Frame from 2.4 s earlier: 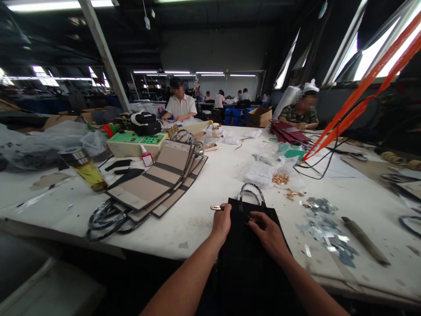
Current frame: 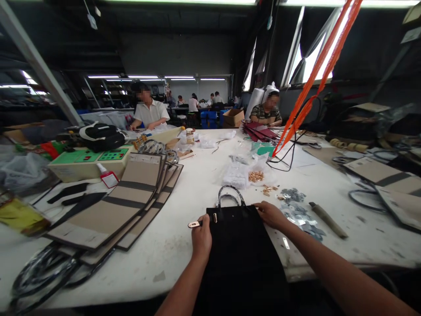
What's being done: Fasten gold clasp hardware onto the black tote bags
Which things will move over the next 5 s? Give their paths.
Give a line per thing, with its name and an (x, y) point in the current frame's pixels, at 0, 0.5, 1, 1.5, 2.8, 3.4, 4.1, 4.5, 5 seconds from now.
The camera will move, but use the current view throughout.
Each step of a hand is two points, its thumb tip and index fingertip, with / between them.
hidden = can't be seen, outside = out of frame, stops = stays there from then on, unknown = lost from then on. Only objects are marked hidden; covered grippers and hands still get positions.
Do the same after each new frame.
black tote bag: (241, 260) (241, 251) (243, 252) (240, 250) (242, 259) (242, 255) (245, 256) (241, 257) (241, 246)
left hand: (206, 214)/(210, 217) (207, 214)/(206, 212) (243, 206)/(246, 198) (250, 210)/(251, 211) (249, 212)/(242, 209) (253, 207)/(247, 206) (239, 204)/(239, 194) (220, 224)/(203, 207) (220, 207)/(231, 216)
right hand: (256, 209)/(252, 207) (268, 218)/(269, 218) (249, 213)/(249, 220) (247, 218)/(247, 223) (257, 213)/(257, 214) (256, 212)/(257, 213) (260, 212)/(259, 214) (257, 211)/(257, 214) (272, 198)/(271, 205)

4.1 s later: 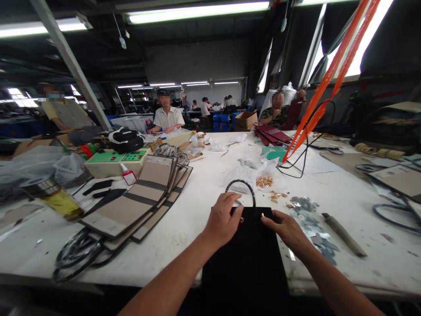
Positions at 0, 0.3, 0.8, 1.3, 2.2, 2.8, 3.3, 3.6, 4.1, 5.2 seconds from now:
black tote bag: (243, 259) (240, 260) (241, 249) (240, 235) (240, 241) (240, 273) (240, 272) (241, 271) stops
small gold clasp piece: hidden hidden hidden hidden (267, 180) (243, 223) (246, 221) (245, 221) (243, 222) hidden
left hand: (240, 208)/(241, 198) (222, 226)/(208, 208) (223, 209)/(234, 219) (222, 210)/(229, 216) (220, 211)/(229, 219) (220, 215)/(227, 225) stops
right hand: (261, 217)/(263, 220) (258, 216)/(260, 220) (278, 204)/(277, 212) (269, 184)/(268, 181) (265, 181)/(268, 181) (240, 225)/(243, 223) (244, 223)/(249, 224) (245, 223)/(249, 224) (242, 225)/(245, 226) (244, 228)/(243, 227)

